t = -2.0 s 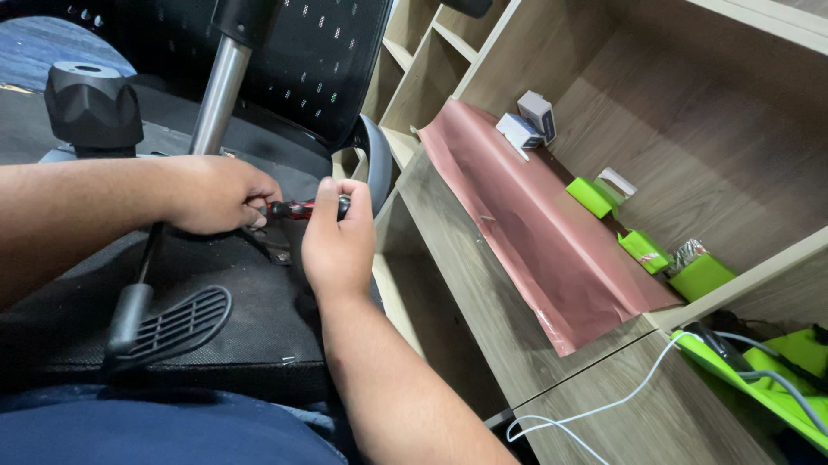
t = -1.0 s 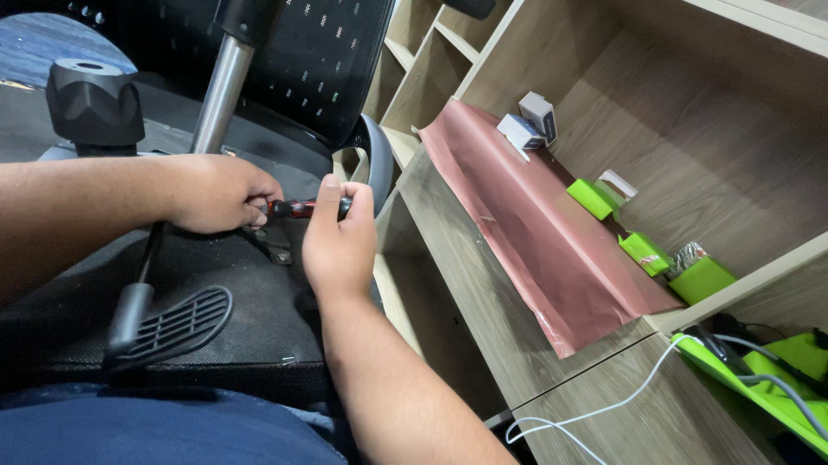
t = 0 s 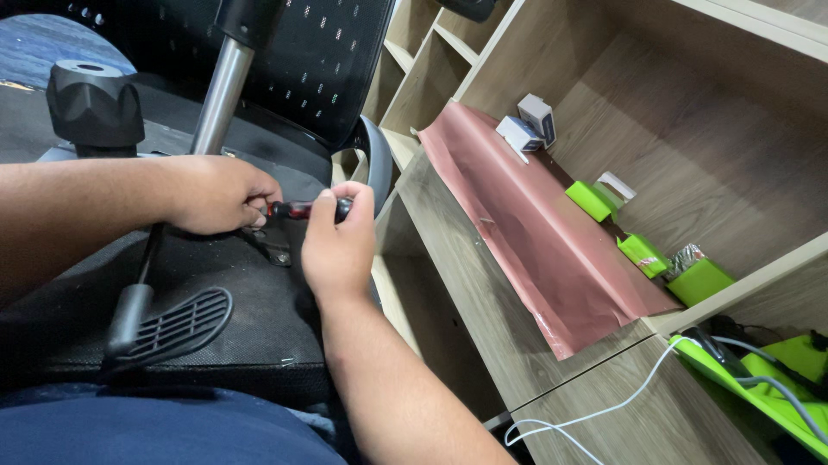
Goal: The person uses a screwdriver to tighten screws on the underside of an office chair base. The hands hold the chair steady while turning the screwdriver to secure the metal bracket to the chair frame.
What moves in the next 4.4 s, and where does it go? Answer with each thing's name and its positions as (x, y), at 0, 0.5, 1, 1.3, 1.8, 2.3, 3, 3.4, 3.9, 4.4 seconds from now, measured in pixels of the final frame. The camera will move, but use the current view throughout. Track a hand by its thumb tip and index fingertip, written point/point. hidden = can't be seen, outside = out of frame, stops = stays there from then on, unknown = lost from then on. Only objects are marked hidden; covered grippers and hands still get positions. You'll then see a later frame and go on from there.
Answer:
right hand: (327, 191)/(334, 193) (327, 193)/(343, 187) (329, 200)/(340, 185) (335, 186)/(335, 196) (328, 195)/(335, 198) (331, 195)/(334, 197) (325, 196)/(336, 196) (322, 203)/(342, 189) (325, 200)/(336, 194) (318, 206)/(331, 194)

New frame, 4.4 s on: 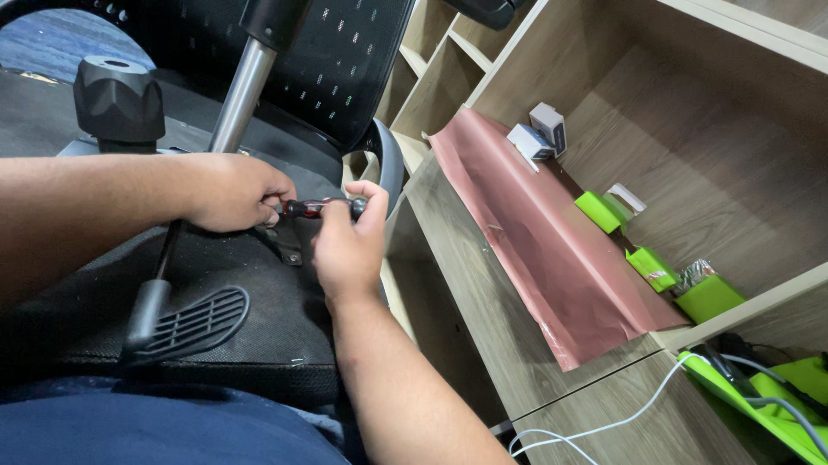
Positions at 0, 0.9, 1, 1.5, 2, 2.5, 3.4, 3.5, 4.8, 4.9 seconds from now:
right hand: (332, 206)/(345, 193) (343, 204)/(357, 194) (346, 190)/(345, 204) (348, 190)/(350, 207) (357, 193)/(346, 210) (356, 186)/(349, 200) (351, 189)/(349, 205) (348, 193)/(349, 201) (354, 189)/(349, 201) (351, 188)/(351, 194)

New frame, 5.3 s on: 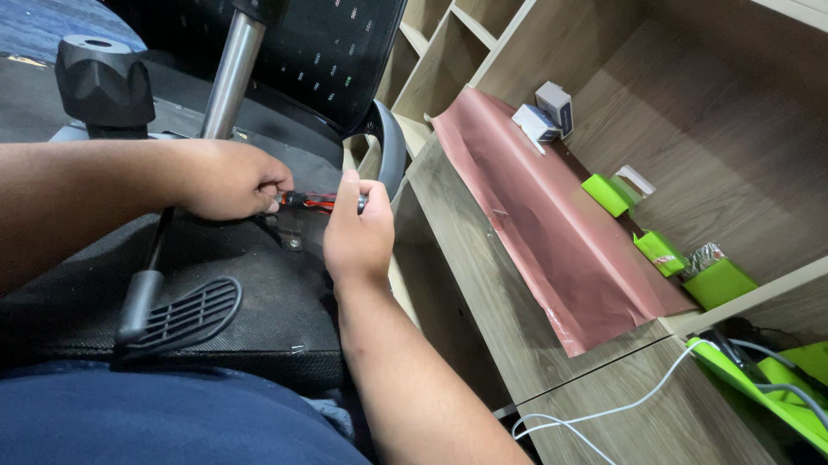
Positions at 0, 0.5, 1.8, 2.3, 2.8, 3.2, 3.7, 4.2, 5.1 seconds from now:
right hand: (351, 172)/(343, 187) (350, 175)/(338, 196) (334, 181)/(342, 191) (342, 175)/(347, 190) (345, 173)/(342, 179) (353, 173)/(342, 190) (351, 174)/(345, 182) (338, 187)/(351, 183) (339, 192)/(347, 182)

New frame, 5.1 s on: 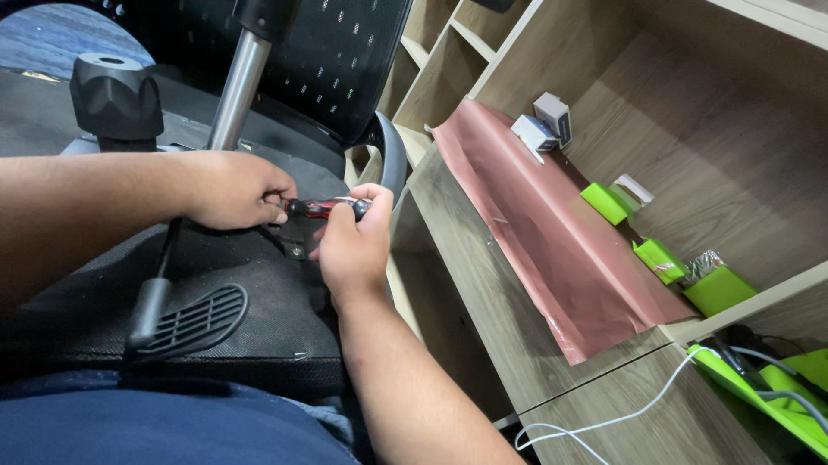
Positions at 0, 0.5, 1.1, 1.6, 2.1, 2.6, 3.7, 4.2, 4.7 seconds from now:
right hand: (342, 199)/(350, 189) (350, 203)/(356, 194) (352, 191)/(345, 206) (346, 186)/(343, 194) (342, 189)/(351, 181) (347, 204)/(350, 183) (350, 182)/(346, 189) (340, 202)/(352, 188) (345, 206)/(352, 193)

